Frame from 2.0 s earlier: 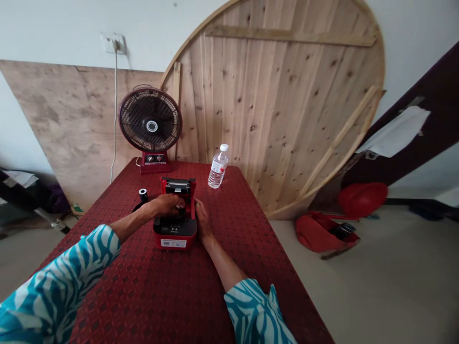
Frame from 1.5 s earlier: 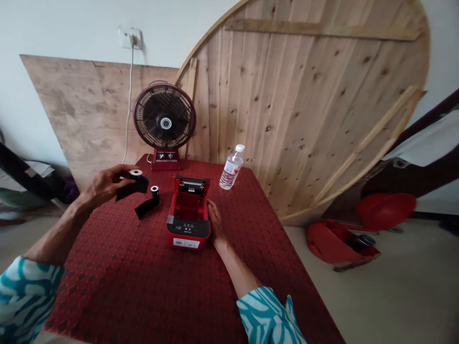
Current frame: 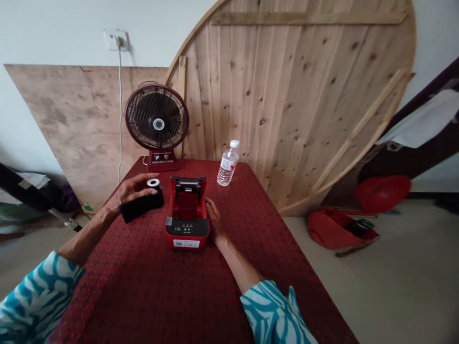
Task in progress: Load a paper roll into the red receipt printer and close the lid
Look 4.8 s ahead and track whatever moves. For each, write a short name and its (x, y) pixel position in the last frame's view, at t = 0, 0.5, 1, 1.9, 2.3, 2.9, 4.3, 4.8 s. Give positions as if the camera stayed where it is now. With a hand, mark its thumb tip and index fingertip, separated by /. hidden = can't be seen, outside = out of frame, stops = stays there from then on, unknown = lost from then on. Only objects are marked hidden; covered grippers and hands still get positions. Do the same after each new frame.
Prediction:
black paper roll with white core: (153, 192) (189, 208) (190, 213) stops
left hand: (156, 190)/(155, 179) (189, 211)/(194, 207) (192, 209)/(195, 207) (182, 239)/(189, 238) (178, 240)/(186, 240) (171, 227)/(176, 213) (170, 219)/(172, 205) (171, 215)/(175, 201)

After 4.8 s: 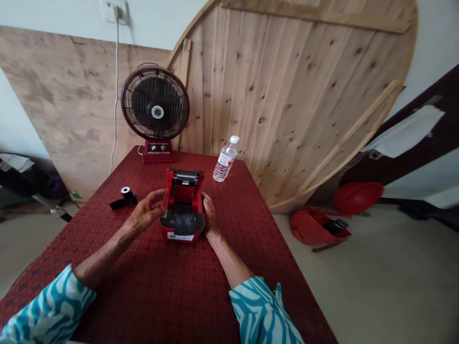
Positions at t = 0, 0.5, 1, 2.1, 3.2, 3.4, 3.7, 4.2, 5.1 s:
black paper roll with white core: (127, 196) (127, 196) (127, 196) (127, 196) (185, 198) (184, 200) (182, 203) (185, 206) (183, 207)
black paper roll with white core: (183, 206) (184, 202) (185, 203) (156, 189) stops
left hand: (167, 207)/(171, 192) (184, 203)/(188, 208) (179, 205)/(190, 197) (119, 182)/(120, 179) (183, 200)/(191, 195) (183, 200)/(188, 196) (183, 204)/(188, 204) (180, 212)/(183, 212) (179, 233)/(183, 231)

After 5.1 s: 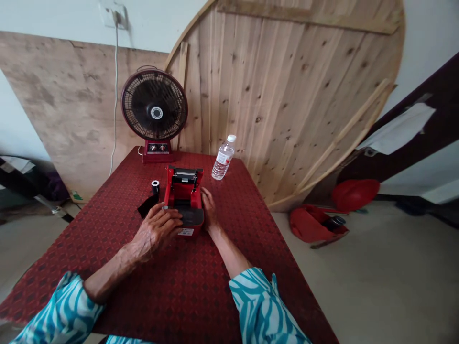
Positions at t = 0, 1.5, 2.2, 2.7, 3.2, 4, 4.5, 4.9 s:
left hand: (180, 227)/(183, 226) (175, 225)/(169, 198) (166, 208)/(167, 194) stops

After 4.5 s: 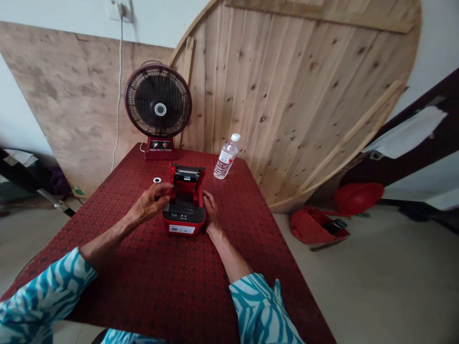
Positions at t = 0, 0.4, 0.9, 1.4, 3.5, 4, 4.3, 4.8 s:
black paper roll with white core: (184, 199) (187, 197) (185, 200) (161, 175) (139, 190) stops
black paper roll with white core: (157, 182) (157, 182) (157, 182) hidden (185, 198) stops

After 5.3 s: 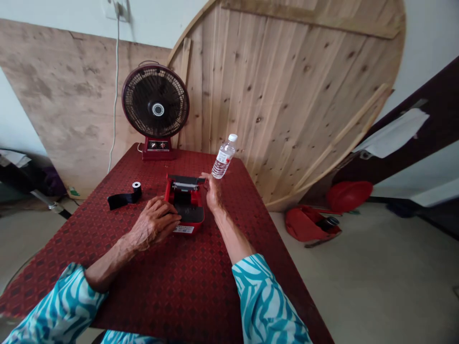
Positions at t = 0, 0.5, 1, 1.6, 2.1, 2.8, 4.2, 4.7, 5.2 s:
black paper roll with white core: hidden hidden hidden hidden hidden hidden (162, 172) (158, 184) (157, 183)
left hand: (176, 222)/(182, 220) (167, 208)/(172, 199) (163, 207)/(172, 201) (165, 203)/(165, 191) (165, 205)/(166, 192) (167, 201)/(168, 191) (161, 175)/(162, 166) (153, 181)/(155, 175) (136, 193)/(139, 191)

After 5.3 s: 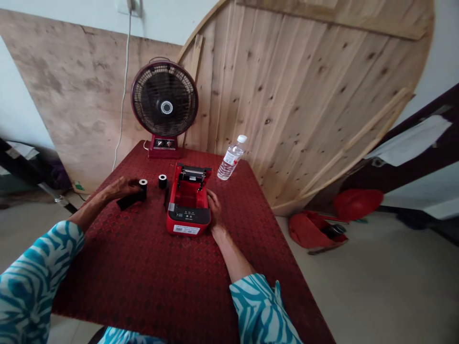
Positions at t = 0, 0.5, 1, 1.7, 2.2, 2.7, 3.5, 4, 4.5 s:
black paper roll with white core: (142, 188) (189, 196) (190, 200) (192, 201) (189, 200) (189, 200) hidden hidden hidden
left hand: (143, 189)/(145, 187) (185, 195)/(193, 192) (187, 196)/(189, 197) (185, 209)/(188, 207) (185, 219)/(187, 220) (183, 226)/(189, 222) (178, 220)/(178, 201) (170, 207)/(170, 193) (170, 203)/(168, 191)
right hand: (207, 196)/(204, 190) (206, 196)/(203, 189) (206, 195)/(203, 188) (207, 195)/(203, 189) (207, 195)/(203, 189) (216, 175)/(206, 171) (209, 195)/(206, 190) stops

